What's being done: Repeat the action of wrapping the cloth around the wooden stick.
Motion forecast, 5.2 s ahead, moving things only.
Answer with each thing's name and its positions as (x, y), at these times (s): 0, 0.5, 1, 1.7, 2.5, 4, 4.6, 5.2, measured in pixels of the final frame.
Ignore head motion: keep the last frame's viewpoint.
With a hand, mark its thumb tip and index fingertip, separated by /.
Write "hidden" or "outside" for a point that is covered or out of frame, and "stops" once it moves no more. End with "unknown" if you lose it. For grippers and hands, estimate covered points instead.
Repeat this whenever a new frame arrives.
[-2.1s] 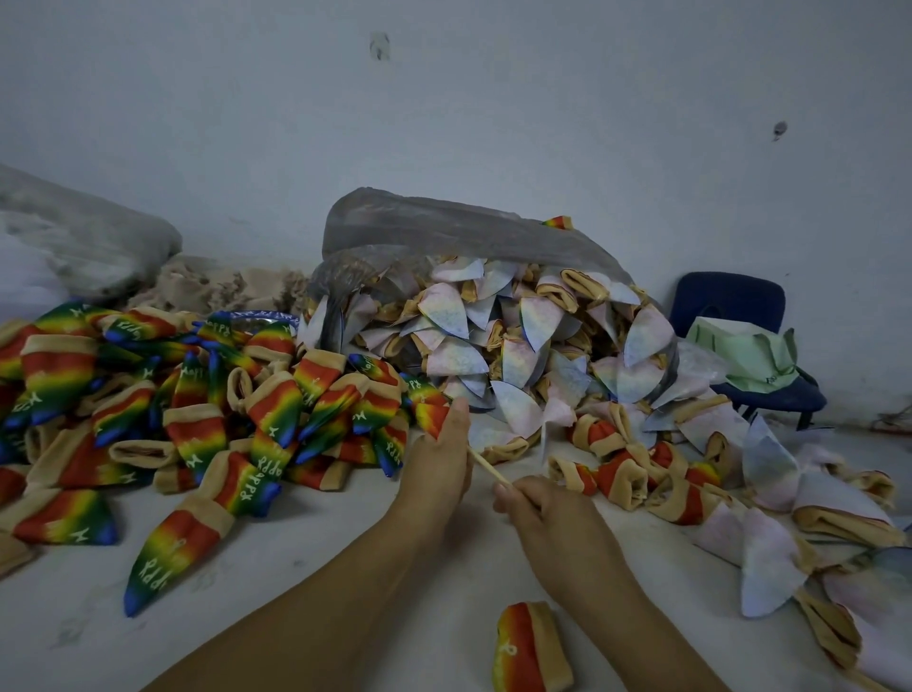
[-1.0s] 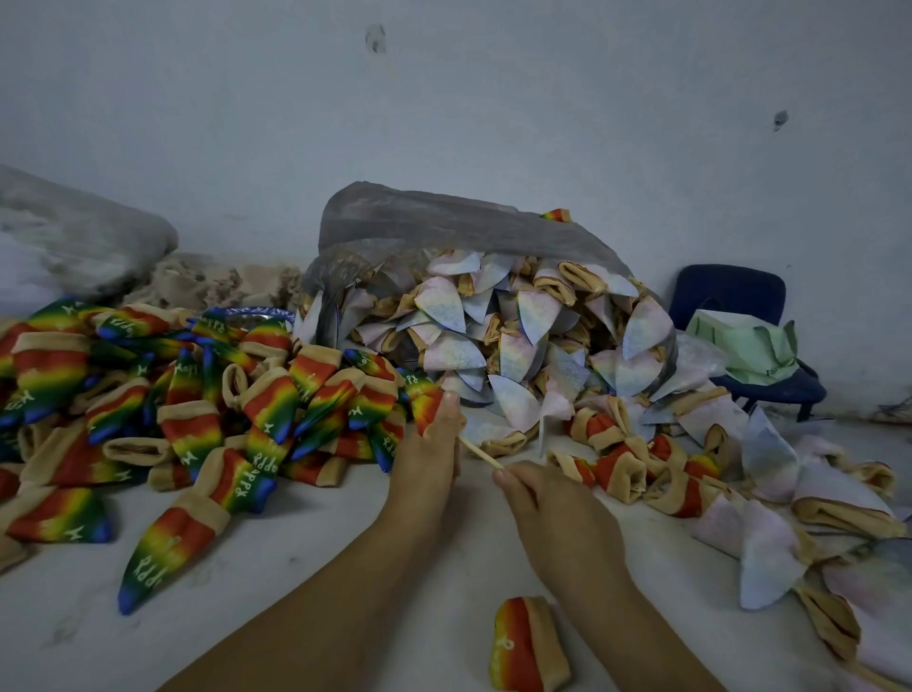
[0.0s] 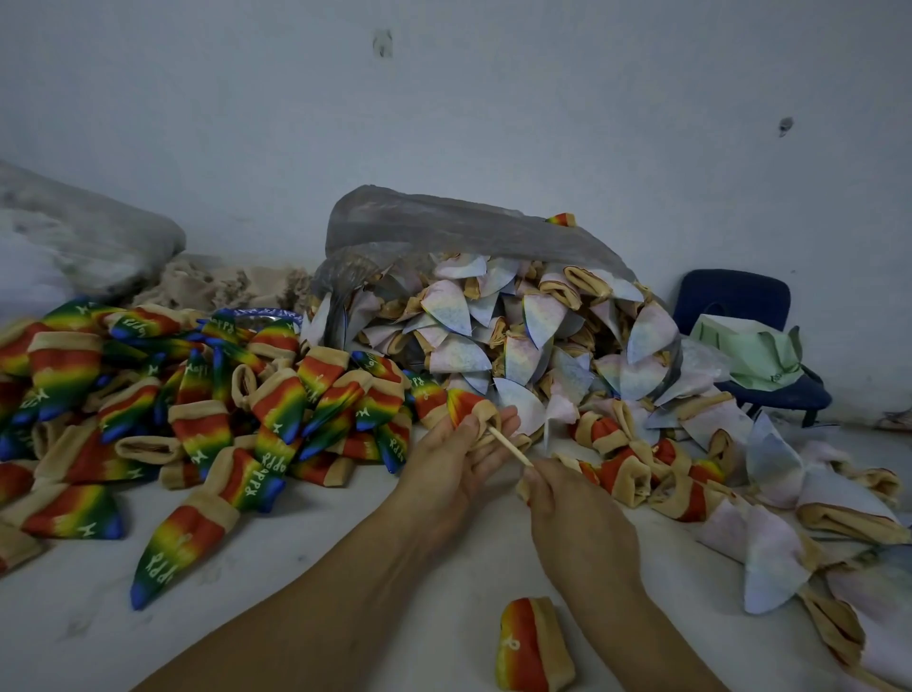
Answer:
thin wooden stick: (510, 447) (509, 453) (522, 448) (525, 449) (512, 452) (514, 468) (505, 460) (527, 452)
rainbow cloth cone with tan cuff: (470, 411) (465, 424) (462, 419) (478, 416) (459, 427) (459, 428) (448, 413) (482, 407)
left hand: (473, 417)/(495, 406) (455, 403)/(501, 441) (475, 428)/(477, 442) (492, 427)/(505, 458) (461, 405)/(494, 450) (487, 425)/(512, 464) (499, 398)/(489, 425) (484, 400)/(490, 407)
right hand: (534, 465)/(524, 475) (538, 464)/(524, 464) (554, 460)/(539, 457) (537, 458)/(523, 460) (550, 471)/(522, 438) (526, 474)/(509, 468) (520, 471)/(503, 478) (528, 463)/(523, 485)

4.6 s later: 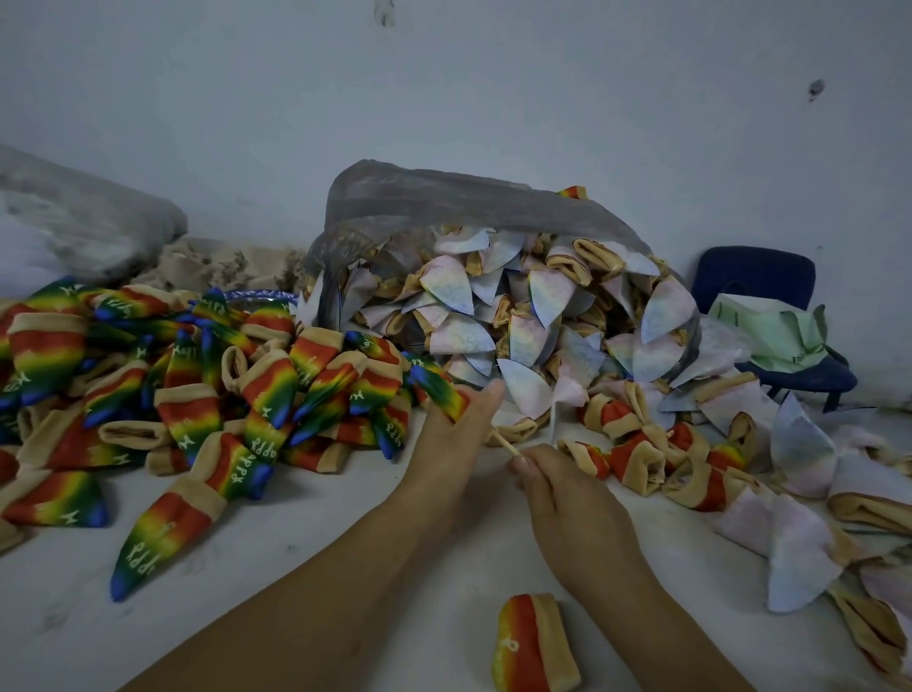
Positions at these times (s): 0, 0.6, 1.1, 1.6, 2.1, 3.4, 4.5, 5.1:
thin wooden stick: (507, 445) (530, 437) (536, 437) (535, 431) (533, 430) (515, 452) (516, 423) (528, 433)
rainbow cloth cone with tan cuff: (446, 395) (483, 390) (488, 391) (498, 378) (514, 373) (460, 435) (433, 391) (494, 494)
folded rainbow cloth with tan cuff: (536, 480) (536, 480) (536, 480) (536, 480) (536, 480) (536, 480) (536, 480) (565, 467)
left hand: (500, 379)/(489, 408) (484, 381)/(491, 389) (485, 389)/(497, 413) (496, 406)/(509, 412) (513, 404)/(528, 438) (459, 385)/(486, 403) (428, 374)/(462, 408) (370, 372)/(408, 359)
right hand: (523, 457)/(505, 464) (532, 448)/(525, 472) (536, 447)/(536, 481) (537, 442)/(530, 473) (534, 436)/(506, 454) (541, 461)/(511, 438) (560, 444)/(555, 469) (542, 464)/(552, 472)

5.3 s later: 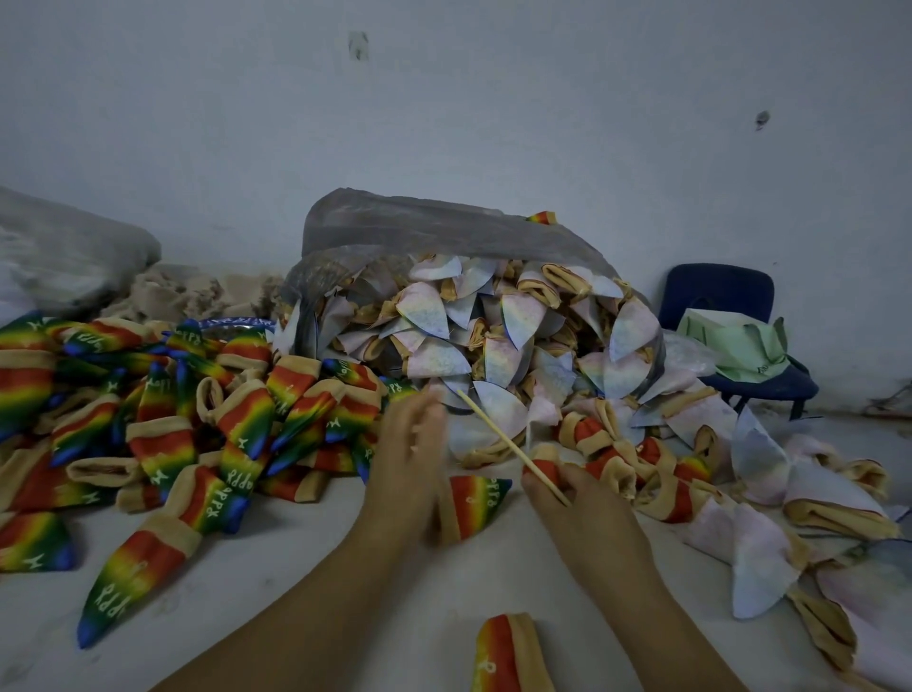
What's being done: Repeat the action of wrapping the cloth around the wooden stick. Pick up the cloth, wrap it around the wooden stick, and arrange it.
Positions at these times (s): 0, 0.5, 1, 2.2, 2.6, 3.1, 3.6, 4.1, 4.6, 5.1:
thin wooden stick: (513, 447) (525, 406) (528, 402) (584, 410) (596, 375) (544, 391) (534, 390) (546, 384) (555, 385) (613, 426)
rainbow cloth cone with tan cuff: (469, 507) (394, 468) stops
folded rainbow cloth with tan cuff: (546, 472) (516, 447) (495, 453) (552, 499) (552, 499) (552, 499) hidden hidden hidden hidden
rainbow cloth cone with white lining: (500, 408) (500, 408) (500, 408) (510, 415) (539, 433) (519, 442) (500, 444) (501, 442) (503, 453) (532, 457)
left hand: (436, 396)/(448, 393) (482, 424)/(504, 443) (491, 437)/(513, 441) (501, 428)/(510, 423) (515, 452)/(537, 421) (520, 442)/(533, 417) (476, 422)/(510, 438) (479, 414)/(508, 422) (481, 418)/(524, 435) (518, 439)/(516, 462)
right hand: (527, 466)/(539, 494) (510, 454)/(508, 453) (521, 444)/(504, 466) (590, 455)/(587, 463) (578, 413)/(540, 439) (532, 443)/(516, 458) (524, 442)/(511, 461) (525, 435)/(512, 457) (531, 436)/(521, 453) (557, 432)/(542, 438)

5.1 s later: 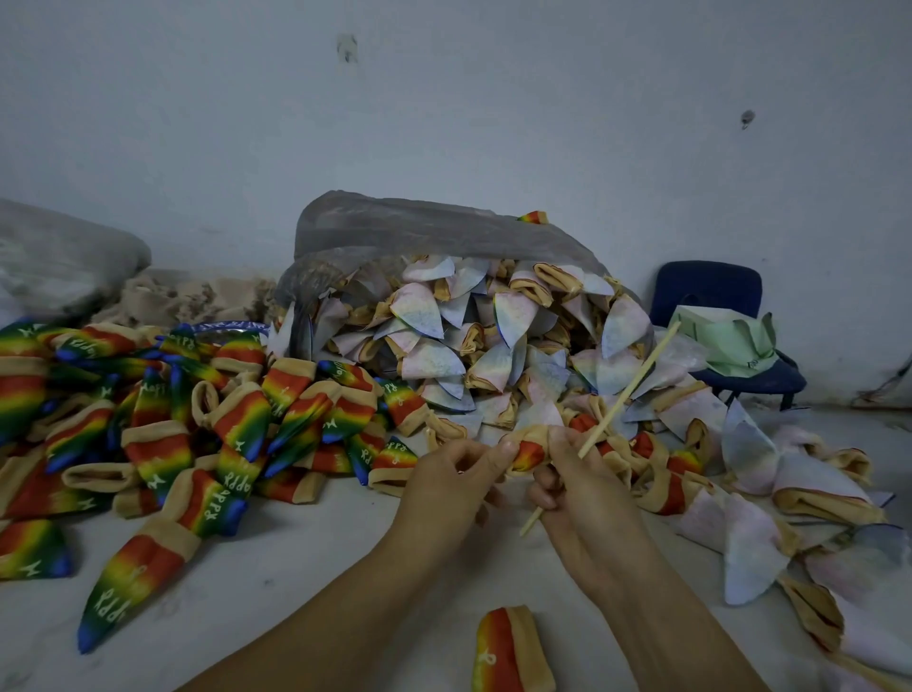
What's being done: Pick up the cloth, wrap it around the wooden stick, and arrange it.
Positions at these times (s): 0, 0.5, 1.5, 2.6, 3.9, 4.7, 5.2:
thin wooden stick: (606, 421) (595, 411) (614, 416) (601, 402) (463, 467) (489, 464) (473, 453)
rainbow cloth cone with white lining: (527, 452) (512, 448) (527, 438) (524, 456) (419, 434) (406, 420) (412, 410)
left hand: (514, 436)/(512, 458) (506, 430)/(524, 427) (509, 434)/(515, 429) (555, 474)/(554, 415) (420, 397)/(413, 423) (443, 393)/(457, 445) (444, 390)/(465, 447)
right hand: (552, 428)/(537, 434) (534, 433)/(512, 442) (558, 428)/(538, 430) (533, 434)/(505, 442) (483, 476)/(524, 517) (506, 479)/(538, 512) (491, 471)/(498, 519)

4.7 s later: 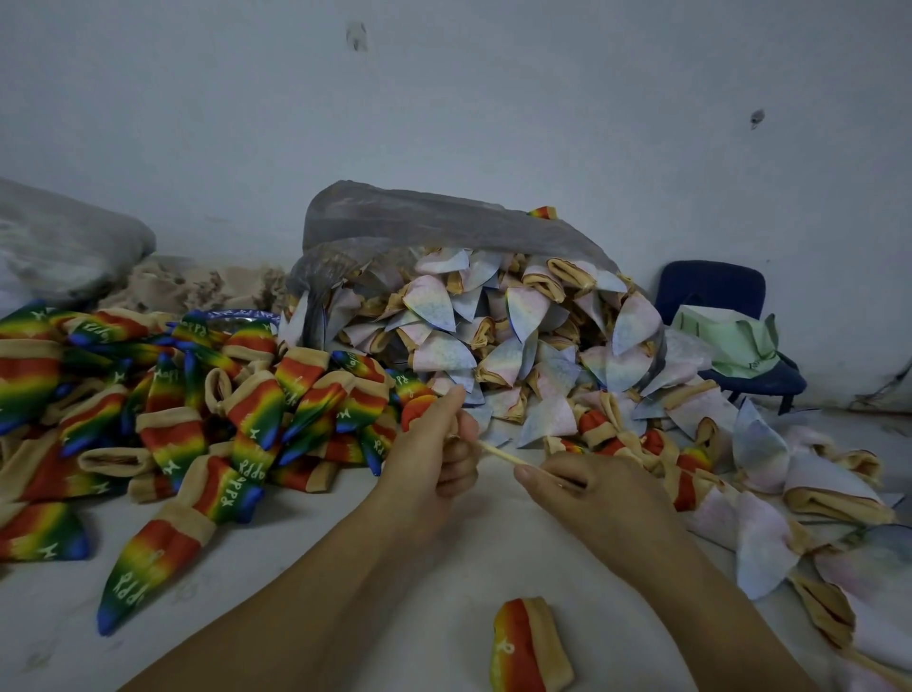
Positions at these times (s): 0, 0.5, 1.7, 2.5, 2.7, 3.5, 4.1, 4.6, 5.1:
thin wooden stick: (506, 457) (489, 446) (484, 447) (479, 444) (481, 442) (492, 441) (502, 449) (514, 447) (506, 449)
rainbow cloth cone with white lining: (423, 411) (429, 401) (422, 402) (428, 398) (429, 397) (438, 402) (463, 388) stops
left hand: (460, 385)/(475, 436) (462, 382)/(481, 439) (451, 382)/(452, 421) (447, 386)/(461, 410) (461, 382)/(472, 425) (450, 388)/(463, 434) (447, 392)/(461, 385) unknown
right hand: (524, 471)/(552, 505) (507, 463)/(513, 510) (501, 461)/(507, 509) (492, 455)/(497, 507) (504, 458)/(501, 498) (514, 456)/(515, 503) (513, 456)/(491, 487) (546, 456)/(532, 456) (511, 454)/(484, 464)

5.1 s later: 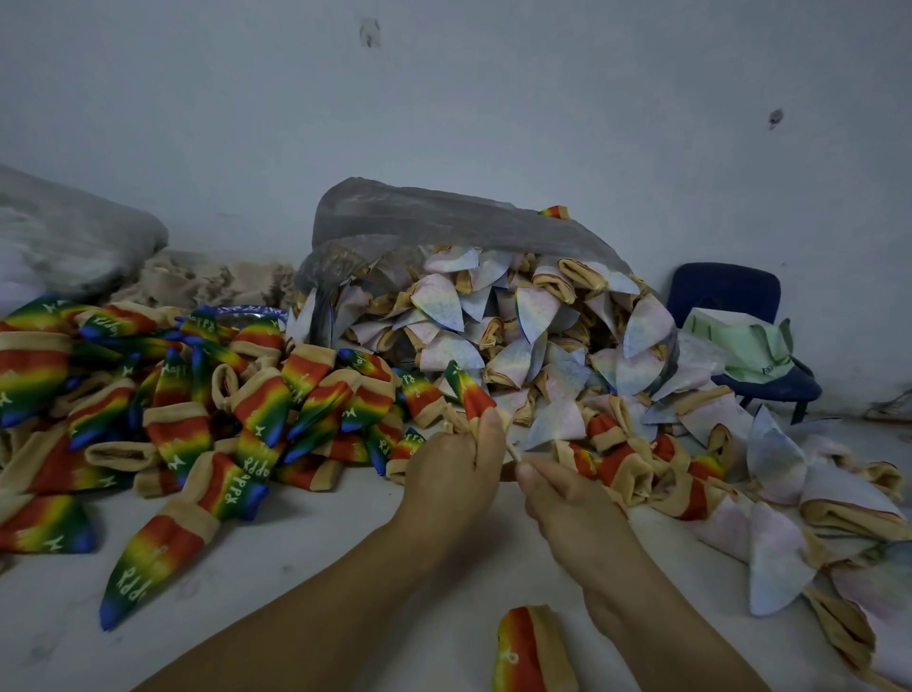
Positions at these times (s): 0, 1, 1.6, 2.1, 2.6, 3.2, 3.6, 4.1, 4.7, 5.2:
thin wooden stick: (513, 454) (515, 453) (544, 453) (525, 452) (516, 449) (532, 444) (521, 450) (501, 442) (521, 449) (526, 439)
rainbow cloth cone with white lining: (473, 395) (474, 410) (485, 405) (468, 424) (480, 408) (488, 421) (481, 425) (449, 399) (460, 414) (474, 399)
left hand: (490, 413)/(490, 459) (497, 435)/(512, 451) (465, 393)/(483, 393) (471, 400)/(480, 429) (454, 387)/(484, 447) (471, 393)/(477, 449) (458, 397)/(485, 447) (427, 384)/(482, 426) (464, 389)/(459, 409) (460, 389)/(493, 423)
right hand: (518, 459)/(490, 469) (522, 462)/(500, 474) (541, 454)/(527, 451) (535, 459)/(519, 456) (521, 448)/(506, 488) (539, 444)/(513, 446) (523, 454)/(502, 470) (519, 455)/(500, 492) (541, 461)/(527, 491) (536, 450)/(521, 457)

